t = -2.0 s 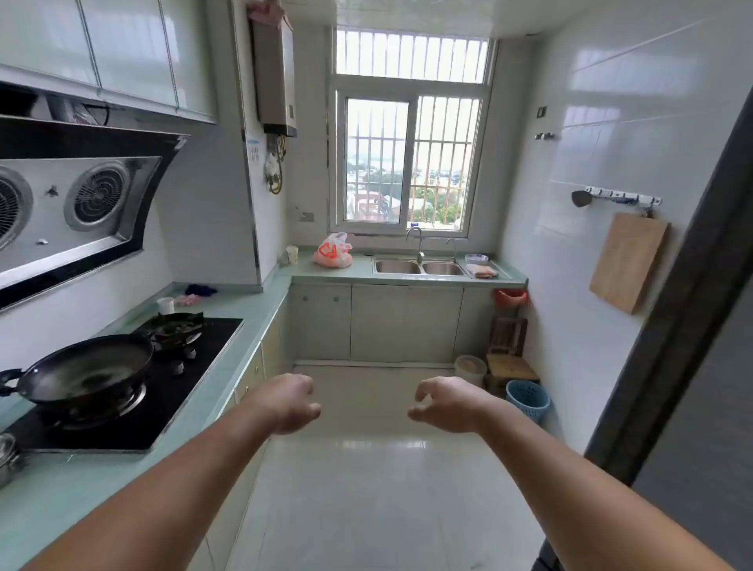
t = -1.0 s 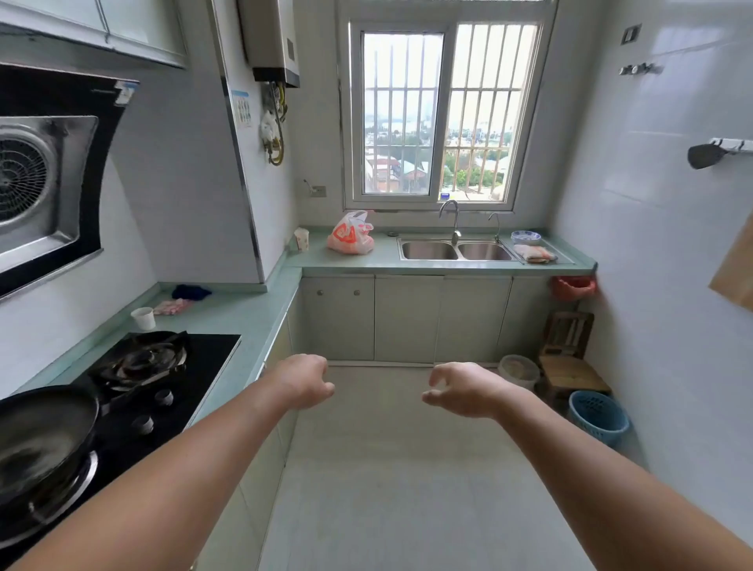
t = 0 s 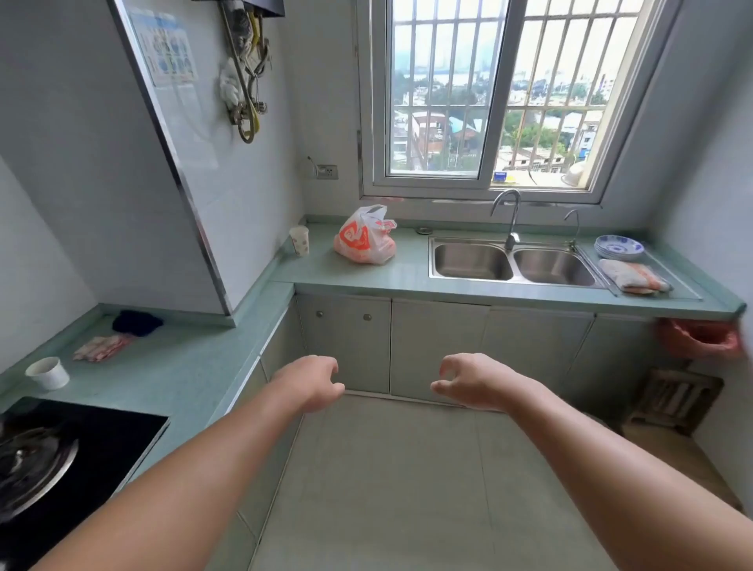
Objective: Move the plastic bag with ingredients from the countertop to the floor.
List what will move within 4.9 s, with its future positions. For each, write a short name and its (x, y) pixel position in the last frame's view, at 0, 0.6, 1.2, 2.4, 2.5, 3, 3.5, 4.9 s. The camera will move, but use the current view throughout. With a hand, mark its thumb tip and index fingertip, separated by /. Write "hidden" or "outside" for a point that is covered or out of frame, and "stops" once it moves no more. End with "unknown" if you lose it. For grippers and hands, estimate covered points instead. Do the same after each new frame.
white plastic bag with red print: (365, 238) (365, 238) (365, 238) (364, 235) (366, 231) (381, 217) (446, 237) (642, 422)
left hand: (342, 381)/(336, 367) (333, 268)/(331, 264) (345, 225)/(343, 224) (370, 211)/(367, 211) (372, 203)/(366, 203) (390, 177)/(387, 181) (460, 189)/(454, 195) (733, 381)/(722, 380)
right hand: (433, 384)/(443, 384) (384, 267)/(392, 272) (383, 223)/(388, 227) (378, 218)/(376, 222) (383, 210)/(380, 209) (407, 178)/(403, 178) (488, 194)/(484, 197) outside

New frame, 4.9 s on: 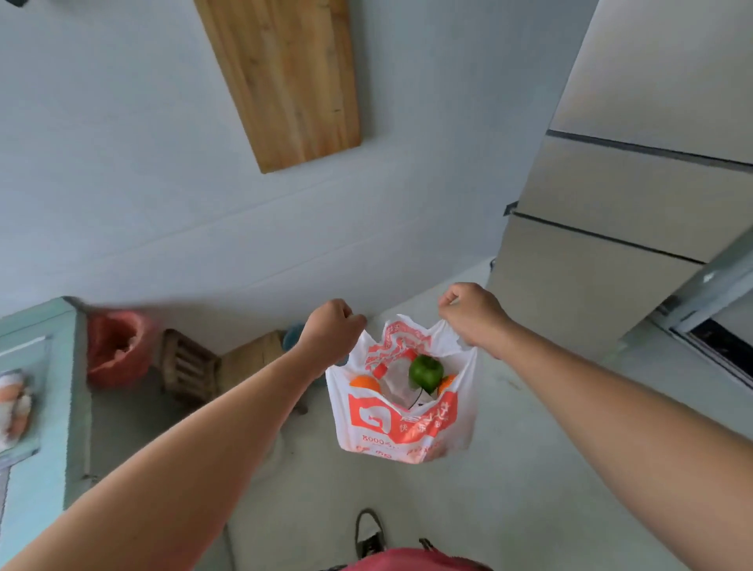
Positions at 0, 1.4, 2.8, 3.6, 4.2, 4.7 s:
white plastic bag with red print: (402, 398) (422, 237) (388, 300) (392, 317) (396, 296) (396, 296)
orange: (366, 384) (402, 235) (377, 308) (381, 322) (381, 322) hidden
yellow-brown potato: hidden (416, 247) (388, 309) (387, 325) stops
left hand: (354, 318)/(351, 327) (387, 232)/(387, 238) (365, 307)/(364, 308) (377, 336)/(373, 321) (382, 289)/(375, 286) (390, 240)/(385, 240)
right hand: (450, 306)/(443, 311) (450, 228)/(454, 225) (408, 293)/(409, 294) (413, 319)/(407, 310) (406, 283)/(405, 281) (426, 236)/(427, 236)

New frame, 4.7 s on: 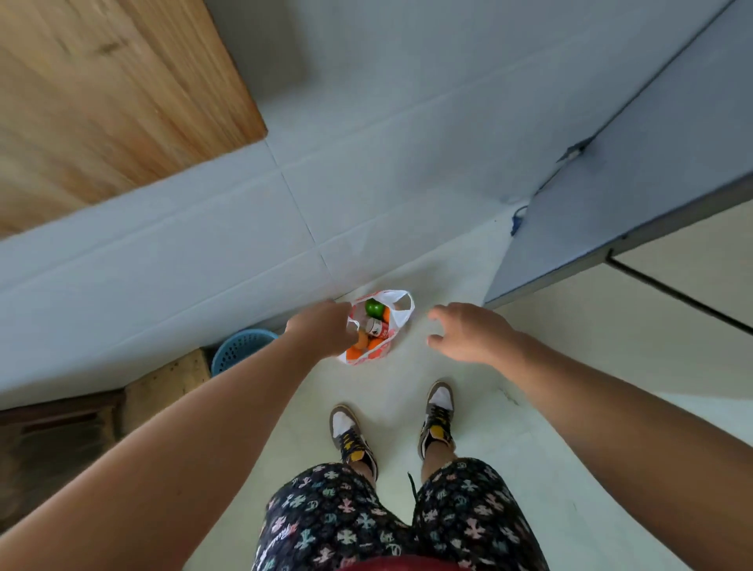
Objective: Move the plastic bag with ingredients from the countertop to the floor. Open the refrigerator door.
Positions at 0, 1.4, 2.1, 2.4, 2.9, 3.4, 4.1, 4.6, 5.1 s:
left hand: (356, 328)/(350, 310) outside unknown

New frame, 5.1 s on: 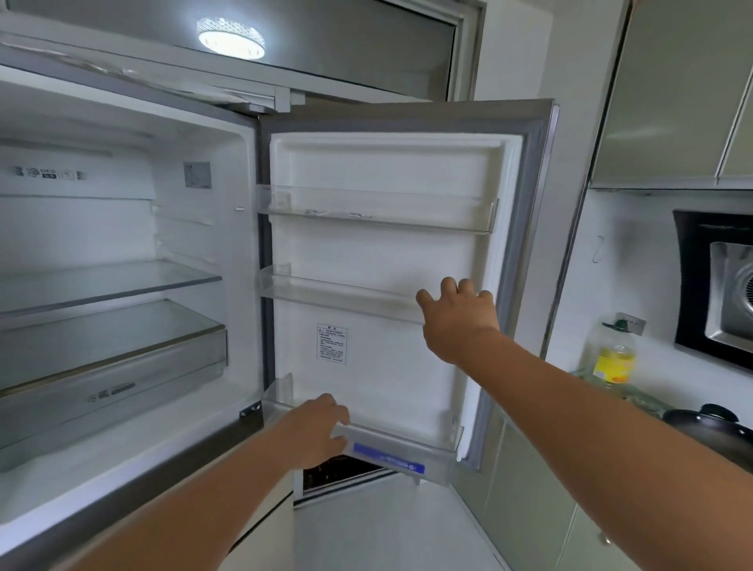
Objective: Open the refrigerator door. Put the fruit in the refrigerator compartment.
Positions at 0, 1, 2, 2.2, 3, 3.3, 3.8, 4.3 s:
beige upper refrigerator door: (391, 288) (305, 355) stops
left hand: (350, 433)/(353, 418) outside unknown
right hand: (440, 324)/(427, 293) outside outside outside outside outside outside outside

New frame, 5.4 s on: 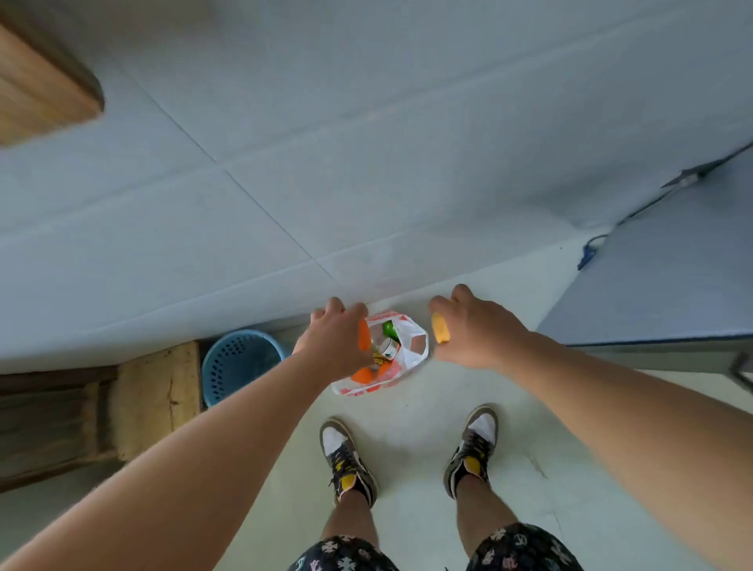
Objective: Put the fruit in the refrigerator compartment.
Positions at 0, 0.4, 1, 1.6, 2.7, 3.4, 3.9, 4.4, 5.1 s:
orange: (361, 334) (380, 315) hidden hidden hidden hidden hidden hidden hidden
yellow-brown potato: (441, 327) (556, 332) hidden hidden hidden hidden hidden hidden hidden
left hand: (373, 356)/(366, 309) (386, 355)/(394, 277) unknown
right hand: (439, 346)/(436, 310) (567, 380)/(565, 313) unknown

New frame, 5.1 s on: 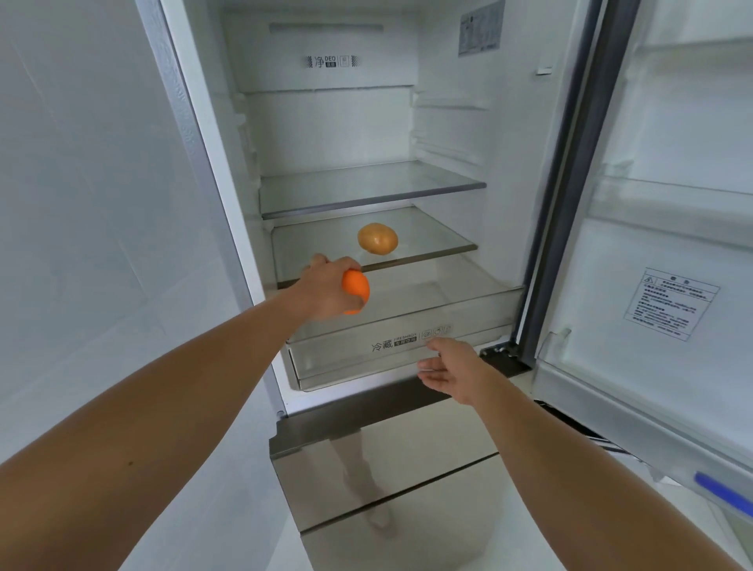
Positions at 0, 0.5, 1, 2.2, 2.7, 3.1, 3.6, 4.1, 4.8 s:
orange: (352, 287) (338, 333) (328, 352) (324, 354) (324, 354) (324, 354) (324, 354) (324, 354) hidden
yellow-brown potato: (378, 238) (378, 238) (378, 238) (376, 325) (381, 343) (381, 343) (381, 343) hidden hidden
left hand: (360, 304)/(358, 268) (357, 333)/(350, 314) (345, 337)/(341, 317) (317, 285)/(318, 270) (326, 294)/(322, 279) (298, 324)/(292, 305) outside/(76, 530) outside outside
right hand: (427, 345)/(425, 349) (432, 272)/(431, 277) (399, 256)/(403, 237) (378, 329)/(368, 314) (362, 319)/(358, 301) (370, 301)/(383, 301) (207, 511)/(222, 495) outside outside

